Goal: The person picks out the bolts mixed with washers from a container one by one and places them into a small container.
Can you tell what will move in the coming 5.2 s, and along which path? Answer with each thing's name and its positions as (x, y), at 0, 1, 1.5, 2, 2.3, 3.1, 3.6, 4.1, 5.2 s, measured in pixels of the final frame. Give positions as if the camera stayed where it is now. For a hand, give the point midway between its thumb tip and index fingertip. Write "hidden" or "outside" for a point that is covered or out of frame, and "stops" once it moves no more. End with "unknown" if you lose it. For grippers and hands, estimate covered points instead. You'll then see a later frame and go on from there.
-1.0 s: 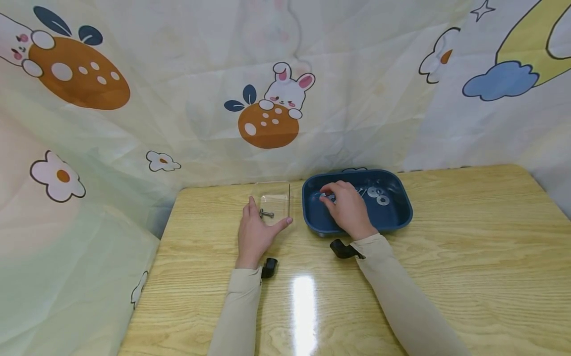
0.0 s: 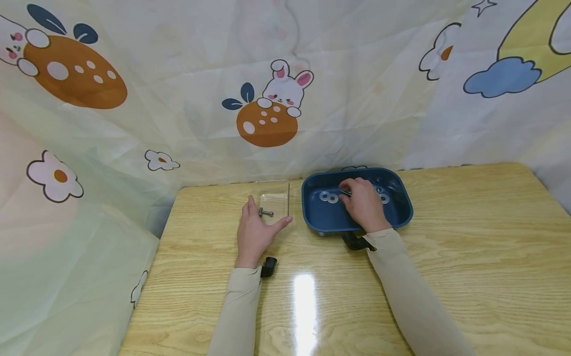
thin silver bolt: (345, 194) (344, 198) (343, 199) (342, 200) (342, 201) (339, 205) (337, 197) (338, 189) (325, 191)
right hand: (342, 192) (346, 198) (348, 200) (346, 201) (345, 201) (345, 204) (345, 197) (346, 189) (331, 192)

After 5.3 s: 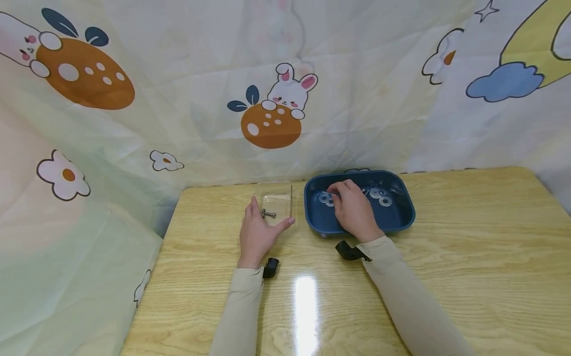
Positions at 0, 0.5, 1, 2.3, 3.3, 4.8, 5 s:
thin silver bolt: (327, 193) (318, 197) (304, 201) (285, 206) (286, 210) (280, 218) (280, 218)
right hand: (333, 194) (323, 199) (310, 202) (291, 206) (287, 207) (314, 202) (321, 201)

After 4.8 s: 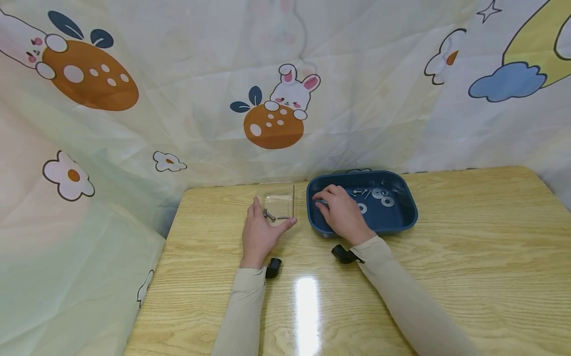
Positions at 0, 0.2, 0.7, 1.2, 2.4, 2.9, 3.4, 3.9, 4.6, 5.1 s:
thin silver bolt: (367, 195) (367, 195) hidden hidden hidden (366, 201) (363, 202) (362, 197) (354, 193) (342, 194)
right hand: (316, 202) (324, 201) (338, 199) (353, 196) (369, 199) (372, 204) (373, 202) (371, 197) (363, 195) (350, 196)

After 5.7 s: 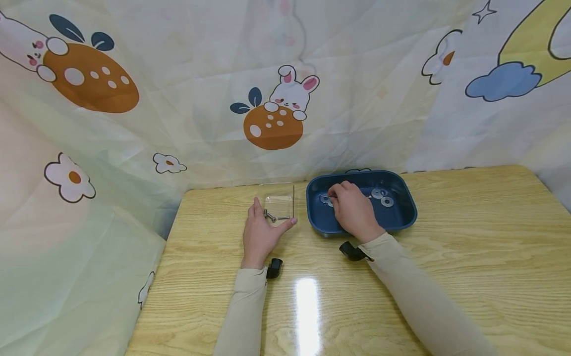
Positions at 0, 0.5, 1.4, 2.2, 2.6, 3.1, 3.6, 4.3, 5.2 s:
thin silver bolt: (327, 197) (316, 198) (298, 203) (287, 206) (285, 207) (288, 209) (285, 214) stops
right hand: (333, 198) (321, 200) (304, 203) (292, 205) (290, 207) (288, 207) (290, 206) (305, 203) (332, 200)

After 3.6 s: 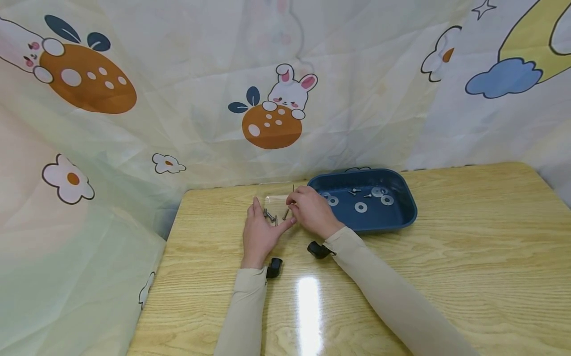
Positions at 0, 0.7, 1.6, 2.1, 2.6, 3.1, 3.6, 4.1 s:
right hand: (290, 206) (305, 203) (331, 199) (346, 196) (358, 198) (364, 197) (367, 198) (369, 197)

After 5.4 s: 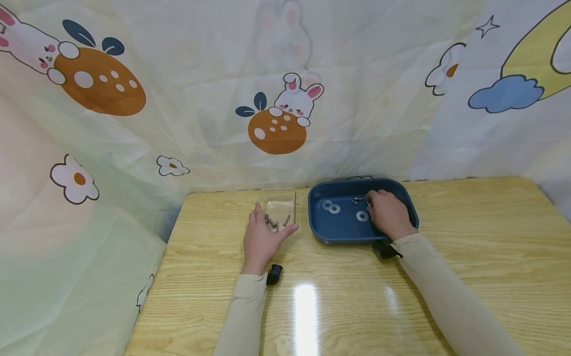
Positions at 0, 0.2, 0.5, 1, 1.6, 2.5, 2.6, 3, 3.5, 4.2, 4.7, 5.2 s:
short dark metal bolt: (368, 204) (368, 202) (365, 199) (358, 199) (350, 201) (329, 203) (327, 203) (316, 204) (305, 208) (295, 208) (292, 209) (292, 214)
right hand: (371, 204) (369, 201) (365, 199) (357, 200) (347, 201) (326, 203) (323, 203) (314, 205) (304, 209) (294, 210) stops

